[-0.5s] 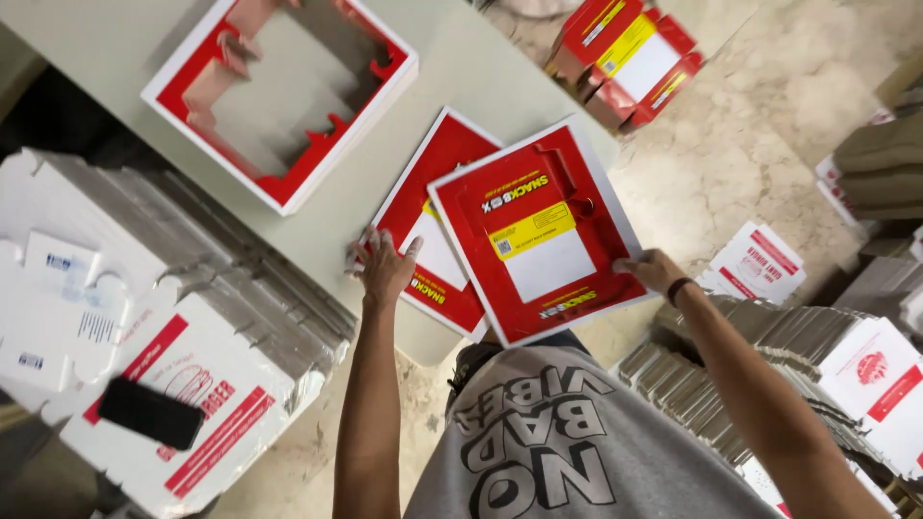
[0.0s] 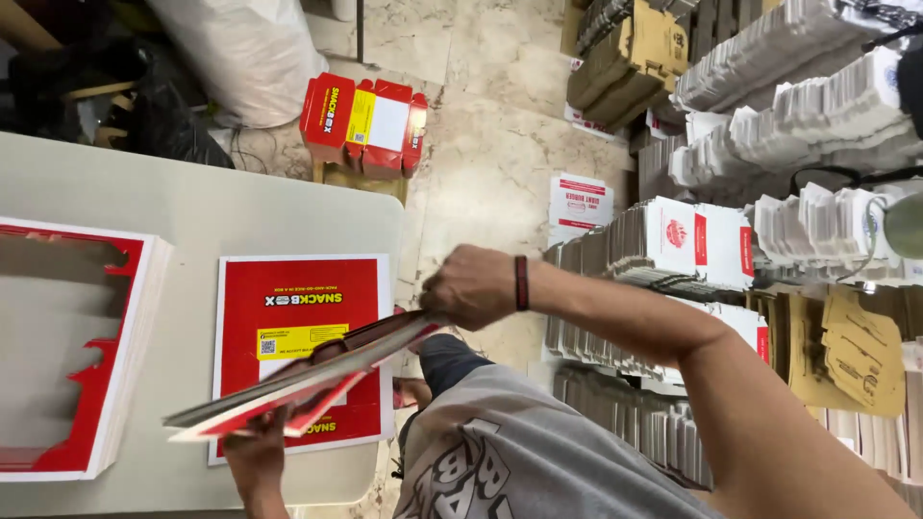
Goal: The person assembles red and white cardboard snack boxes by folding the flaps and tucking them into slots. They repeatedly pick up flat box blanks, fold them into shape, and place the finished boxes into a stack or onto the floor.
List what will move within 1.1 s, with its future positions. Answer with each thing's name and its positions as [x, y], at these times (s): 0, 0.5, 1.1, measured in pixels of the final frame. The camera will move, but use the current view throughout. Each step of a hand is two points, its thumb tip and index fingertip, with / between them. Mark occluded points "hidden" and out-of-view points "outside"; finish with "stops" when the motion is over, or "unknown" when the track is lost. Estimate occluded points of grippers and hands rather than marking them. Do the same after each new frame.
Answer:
left hand: [289, 401]/[266, 393] [316, 431]/[303, 449] [391, 307]/[334, 292]
right hand: [418, 314]/[446, 310] [269, 293]/[248, 279] [382, 297]/[390, 301]

